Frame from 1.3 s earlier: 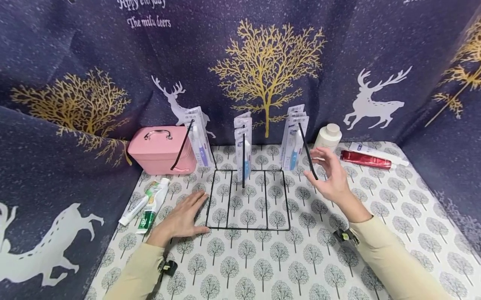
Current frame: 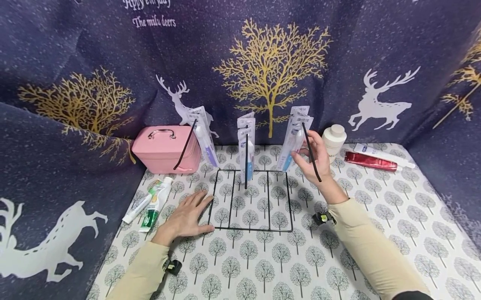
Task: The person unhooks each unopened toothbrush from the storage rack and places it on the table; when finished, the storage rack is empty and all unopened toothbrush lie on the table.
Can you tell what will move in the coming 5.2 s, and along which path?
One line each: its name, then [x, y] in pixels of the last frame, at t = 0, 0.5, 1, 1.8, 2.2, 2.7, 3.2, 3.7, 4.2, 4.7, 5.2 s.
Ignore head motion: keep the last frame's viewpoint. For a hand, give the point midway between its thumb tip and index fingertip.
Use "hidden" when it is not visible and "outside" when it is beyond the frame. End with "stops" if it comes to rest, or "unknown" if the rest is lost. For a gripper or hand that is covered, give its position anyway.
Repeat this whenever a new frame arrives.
packaged blue toothbrush: [295, 144] [297, 145] [296, 152] [298, 166] [300, 174] [303, 185] [306, 198] [308, 206] [312, 216] [305, 230] [312, 223]
right hand: [300, 143] [301, 145] [301, 149] [306, 161] [308, 168] [311, 178] [314, 190] [317, 199] [319, 209] [312, 221] [318, 209]

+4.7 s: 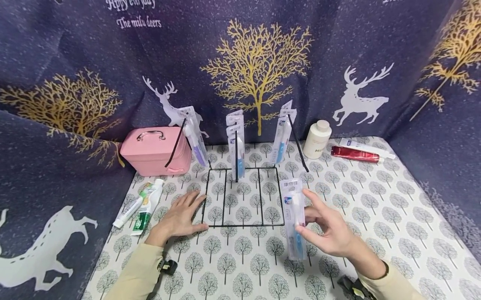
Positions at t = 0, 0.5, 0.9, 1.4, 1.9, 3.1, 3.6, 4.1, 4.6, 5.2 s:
packaged blue toothbrush: [295, 218] [303, 212] [301, 206] [295, 203] [291, 204] stops
right hand: [301, 211] [307, 200] [304, 190] [295, 187] [290, 188] [291, 192] [295, 175] [298, 152] [289, 136] [285, 133]

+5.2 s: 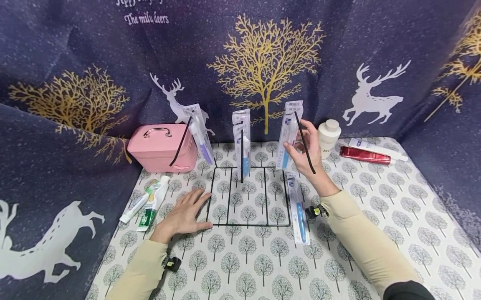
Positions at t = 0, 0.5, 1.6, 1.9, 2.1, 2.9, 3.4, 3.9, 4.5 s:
packaged blue toothbrush: [289, 140] [290, 144] [298, 164] [301, 175] [303, 180] [311, 204] [311, 217] [314, 215] [316, 196]
right hand: [293, 133] [294, 136] [302, 158] [306, 170] [308, 175] [316, 197] [317, 211] [318, 203] [316, 179]

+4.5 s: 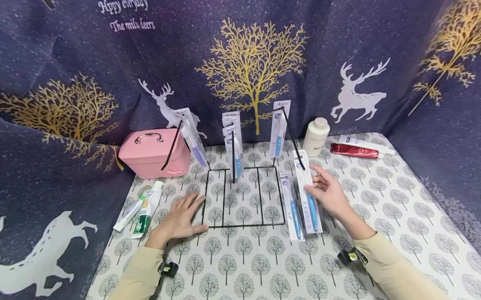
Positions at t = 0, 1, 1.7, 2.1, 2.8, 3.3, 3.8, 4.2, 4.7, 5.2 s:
packaged blue toothbrush: [307, 193] [309, 202] [306, 204] [305, 205] [310, 208] stops
right hand: [307, 176] [306, 188] [305, 191] [305, 193] [304, 176] [297, 149] [289, 136] [281, 132] [278, 134] [284, 134]

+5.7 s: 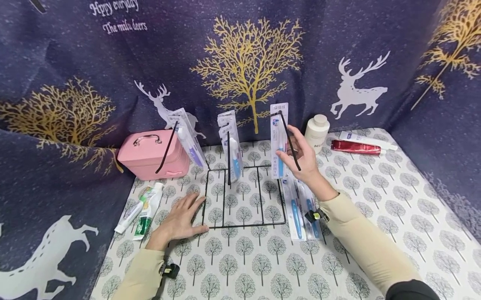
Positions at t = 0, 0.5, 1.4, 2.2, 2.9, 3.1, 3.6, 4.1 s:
packaged blue toothbrush: [280, 141] [284, 152] [290, 176] [298, 200] [320, 205] [331, 195] [326, 198] [324, 202]
right hand: [282, 140] [287, 151] [296, 176] [305, 199] [328, 204] [337, 191] [326, 184] [322, 187]

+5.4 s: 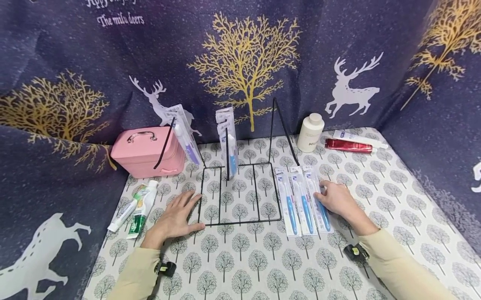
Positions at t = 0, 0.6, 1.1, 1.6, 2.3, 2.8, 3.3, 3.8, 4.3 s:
packaged blue toothbrush: [318, 200] [318, 189] stops
packaged blue toothbrush: [228, 149] [228, 149] [228, 149] [228, 149] [228, 151] [231, 154] [232, 158] [234, 173] [237, 192]
right hand: [317, 188] [292, 179] [261, 165] [241, 155] [229, 155] [235, 152] [235, 159] [238, 173] [241, 192]

